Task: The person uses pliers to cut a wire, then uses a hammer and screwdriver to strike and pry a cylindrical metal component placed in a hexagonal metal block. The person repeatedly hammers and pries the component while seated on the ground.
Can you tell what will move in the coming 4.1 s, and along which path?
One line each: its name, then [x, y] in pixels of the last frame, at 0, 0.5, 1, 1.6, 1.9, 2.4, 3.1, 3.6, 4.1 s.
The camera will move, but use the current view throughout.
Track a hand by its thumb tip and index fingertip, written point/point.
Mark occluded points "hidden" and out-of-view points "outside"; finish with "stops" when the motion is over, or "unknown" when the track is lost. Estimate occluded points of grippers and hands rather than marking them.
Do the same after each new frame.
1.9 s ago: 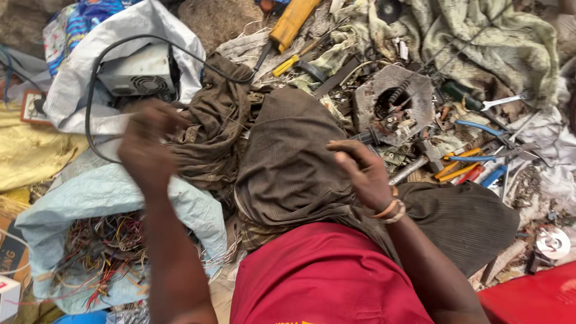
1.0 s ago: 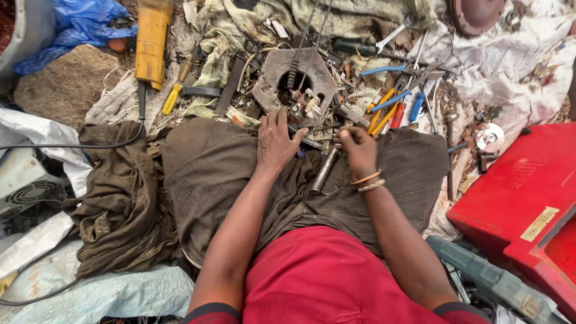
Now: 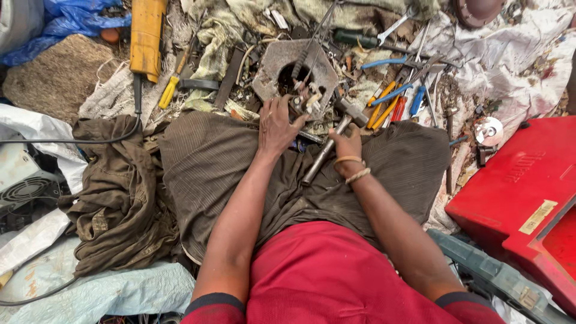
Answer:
dark cylindrical metal component with pale head and cables: [301, 101] [298, 117] [289, 115] [291, 119] [294, 118] [293, 116] [309, 127] [335, 116] [317, 118]
left hand: [307, 117]/[287, 96] [293, 108]/[304, 115] [279, 101]/[293, 106] [282, 105]/[298, 112] [292, 110]/[300, 113] [290, 112]/[297, 114] [302, 121]/[304, 123] [270, 112]/[271, 112] [71, 201]/[52, 201]
right hand: [329, 127]/[346, 118] [319, 110]/[317, 96] [296, 109]/[301, 96] [301, 108]/[303, 101] [306, 104]/[308, 98] [311, 112]/[313, 109] [317, 123]/[312, 124] [335, 129]/[332, 129] [320, 134]/[316, 129]

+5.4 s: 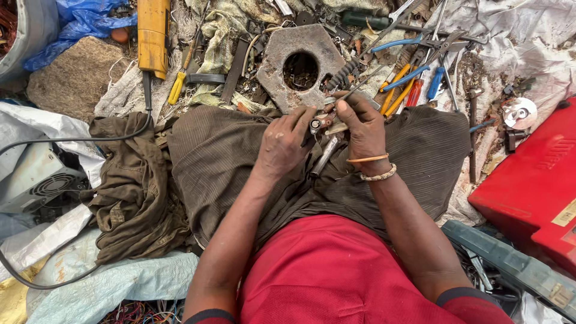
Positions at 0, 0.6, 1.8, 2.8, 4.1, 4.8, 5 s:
dark cylindrical metal component with pale head and cables: [319, 122] [309, 112] [319, 114] [314, 100] [304, 103] [309, 91] [317, 101]
left hand: [315, 134]/[310, 104] [284, 111]/[287, 101] [300, 107]/[302, 100] [290, 99]/[295, 102] [301, 106]/[300, 103] [294, 105]/[295, 105] [294, 102]/[299, 103]
right hand: [341, 106]/[336, 96] [346, 99]/[343, 91] [339, 116]/[353, 112] [318, 51]/[324, 36] [293, 113]/[290, 103] [352, 93]/[343, 99] [413, 58]/[393, 60]

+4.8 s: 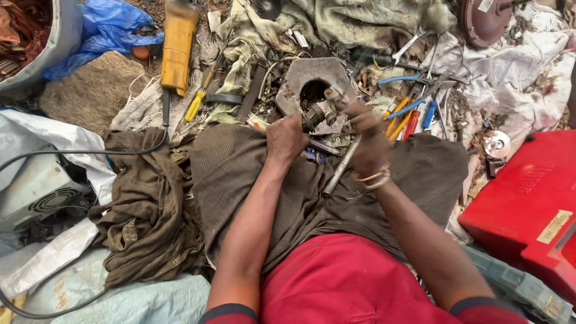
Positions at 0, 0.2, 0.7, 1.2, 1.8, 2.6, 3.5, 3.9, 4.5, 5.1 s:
dark cylindrical metal component with pale head and cables: [317, 113] [323, 123] [320, 128] [317, 117] [318, 101] [301, 107] [307, 106] [304, 115] [304, 123] [311, 127]
blue-handled screwdriver: [432, 106] [432, 106] [432, 106] [432, 106] [432, 106] [432, 106] [432, 106] [432, 106] [432, 106] [485, 124]
left hand: [297, 126]/[298, 127] [298, 124]/[303, 125] [300, 125]/[302, 126] [293, 118]/[299, 113] [322, 121]/[304, 86] [318, 122]/[310, 80] [304, 123]/[300, 90] [302, 131]/[301, 101] [313, 135]/[303, 112] [330, 129]/[327, 109]
right hand: [363, 117]/[355, 122] [418, 87]/[398, 89] [353, 100]/[344, 95] [367, 79]/[353, 97] [381, 86]/[361, 99] [363, 102]/[348, 123] [366, 120]/[351, 122] [352, 159]/[349, 158] [411, 121]/[424, 119] [500, 120]/[507, 126]

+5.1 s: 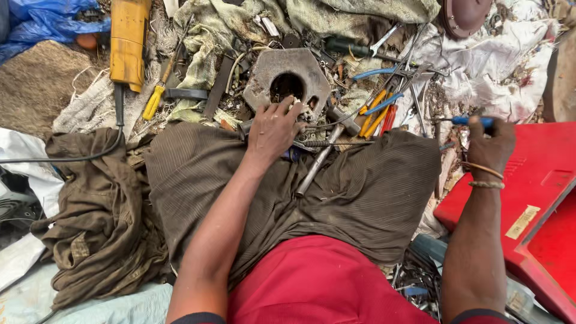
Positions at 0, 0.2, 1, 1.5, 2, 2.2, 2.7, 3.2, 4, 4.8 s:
dark cylindrical metal component with pale head and cables: [281, 122] [282, 128] [289, 126] [289, 127] [292, 125] [293, 127] stops
blue-handled screwdriver: [456, 120] [433, 106] [321, 107] [323, 109] [332, 113] [333, 111] [335, 114] [335, 112] [334, 118] [334, 118]
left hand: [301, 124]/[297, 103] [306, 126]/[308, 99] [301, 126]/[317, 105] [304, 125]/[318, 105] [286, 119]/[298, 92] [285, 120]/[295, 93] [291, 121]/[300, 92] [293, 119]/[301, 93] [319, 123]/[303, 94] [320, 122]/[305, 95]
right hand: [473, 114]/[480, 120] [470, 104]/[472, 99] [331, 107]/[352, 96] [334, 105]/[359, 96] [337, 116]/[354, 126] [334, 110]/[347, 113] [335, 119]/[342, 114] [348, 118]/[348, 105] [342, 123]/[341, 113] [343, 123]/[345, 121]

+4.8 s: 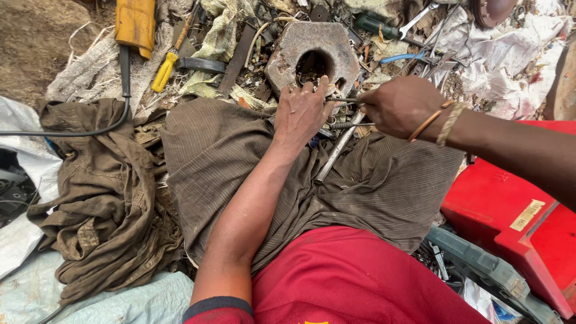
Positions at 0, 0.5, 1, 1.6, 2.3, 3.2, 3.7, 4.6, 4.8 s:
blue-handled screwdriver: [365, 101] [366, 104] [367, 105] [366, 100] [372, 97] [370, 92] [373, 95] [373, 84] [371, 95]
left hand: [337, 105]/[322, 74] [335, 106]/[321, 75] [335, 105]/[321, 75] [311, 103]/[325, 79] [310, 103]/[323, 82] [311, 100]/[322, 83] [307, 104]/[322, 85] stops
right hand: [366, 107]/[364, 106] [367, 113]/[363, 105] [369, 115]/[365, 104] [365, 103]/[360, 99] [362, 100]/[375, 109] [359, 88]/[369, 70] [421, 74]/[395, 90] [405, 55]/[383, 82] [428, 65]/[405, 81]

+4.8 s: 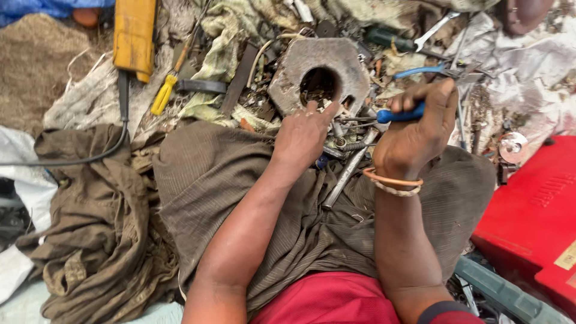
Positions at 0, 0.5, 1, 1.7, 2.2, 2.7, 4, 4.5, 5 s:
dark cylindrical metal component with pale head and cables: [322, 127] [322, 127] [320, 126] [324, 125] [325, 124] [325, 124] [322, 130] [317, 126] [315, 117]
blue-handled screwdriver: [383, 117] [388, 114] [372, 115] [383, 113] [392, 113] [386, 113] [378, 164] [345, 161] [359, 162]
left hand: [315, 124]/[332, 99] [314, 125]/[330, 98] [313, 130]/[330, 104] [318, 126]/[332, 97] [317, 125]/[334, 98] [317, 123]/[334, 96] [336, 110]/[335, 107] [333, 105]/[325, 104] [319, 117]/[320, 107]
right hand: [447, 85]/[421, 103] [421, 64]/[398, 98] [388, 91]/[376, 119] [398, 110]/[413, 108] [402, 119]/[422, 103] [399, 122]/[418, 110] [379, 118]/[384, 106] [321, 132]/[337, 112] [342, 130]/[345, 112]

